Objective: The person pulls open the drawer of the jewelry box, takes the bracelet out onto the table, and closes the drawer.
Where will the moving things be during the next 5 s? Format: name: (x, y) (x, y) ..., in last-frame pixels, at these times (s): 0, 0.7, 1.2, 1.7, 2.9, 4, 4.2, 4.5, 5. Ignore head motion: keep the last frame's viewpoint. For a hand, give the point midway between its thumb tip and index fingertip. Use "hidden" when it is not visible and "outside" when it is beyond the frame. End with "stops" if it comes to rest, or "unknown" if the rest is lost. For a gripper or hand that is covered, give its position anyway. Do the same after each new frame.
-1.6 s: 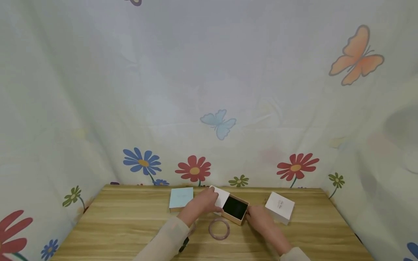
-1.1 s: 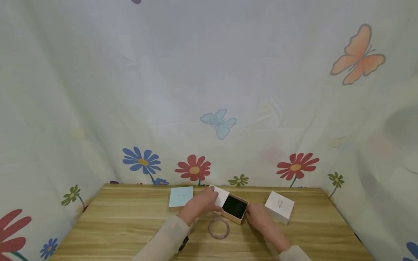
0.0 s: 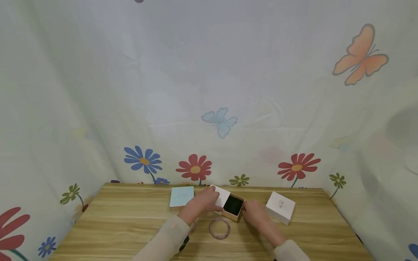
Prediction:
right hand: (239, 209) (239, 209) (240, 207) (240, 207) (236, 206) (234, 206) (233, 206) (232, 205) (228, 204)

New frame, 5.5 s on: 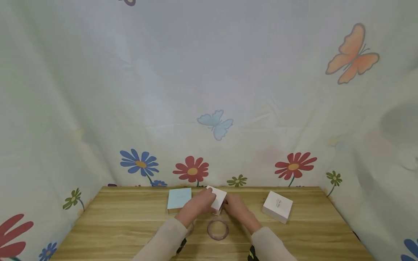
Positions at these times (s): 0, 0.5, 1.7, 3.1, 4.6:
left hand: (211, 206) (212, 206) (212, 203) (212, 200) (257, 219)
right hand: (220, 204) (220, 205) (231, 217) (237, 218) (271, 223)

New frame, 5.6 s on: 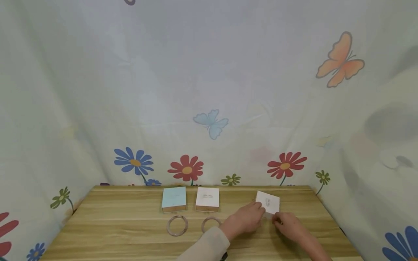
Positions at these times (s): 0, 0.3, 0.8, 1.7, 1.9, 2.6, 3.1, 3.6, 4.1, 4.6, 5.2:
white jewelry box with sliding drawer: (268, 204) (263, 206) (261, 206) (263, 206) (262, 206) (256, 204) (256, 204) (253, 205) (251, 205) stops
left hand: (255, 214) (253, 218) (252, 217) (250, 206) (246, 203) (241, 204) (240, 201) (239, 203) (241, 208) (243, 209) (245, 209)
right hand: (268, 220) (266, 219) (265, 218) (267, 218) (267, 218) (262, 208) (263, 209) (261, 206) (253, 201) (254, 198) (265, 207)

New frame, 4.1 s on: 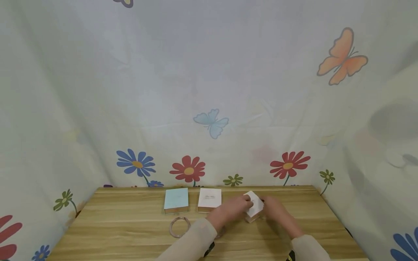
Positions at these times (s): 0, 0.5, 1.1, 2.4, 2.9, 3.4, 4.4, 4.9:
white jewelry box with sliding drawer: (253, 206) (254, 206) (252, 204) (247, 203) stops
right hand: (256, 201) (257, 199) (268, 208) (259, 207) (253, 203) stops

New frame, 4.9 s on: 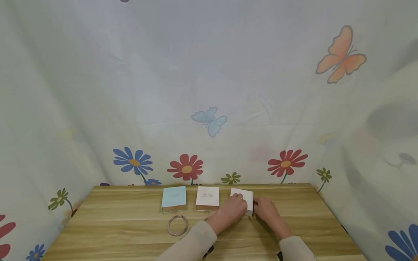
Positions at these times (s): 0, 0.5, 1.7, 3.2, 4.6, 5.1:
right hand: (248, 201) (253, 204) (258, 205) (268, 206) (248, 201) (248, 200)

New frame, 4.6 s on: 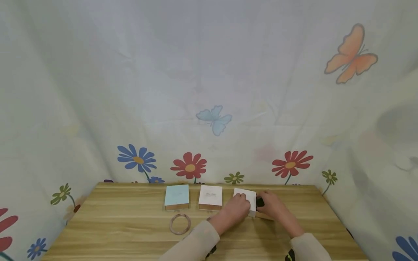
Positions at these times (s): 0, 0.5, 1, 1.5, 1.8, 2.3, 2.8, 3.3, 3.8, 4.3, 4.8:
translucent bangle bracelet: (264, 202) (263, 203) (264, 203) (264, 203) (264, 202) (264, 202) (264, 202) (265, 201) (265, 203) (264, 208) (257, 217)
right hand: (252, 201) (251, 200) (251, 202) (251, 202) (251, 202) (251, 201) (252, 202) (252, 201) (254, 203) (252, 208) (247, 216)

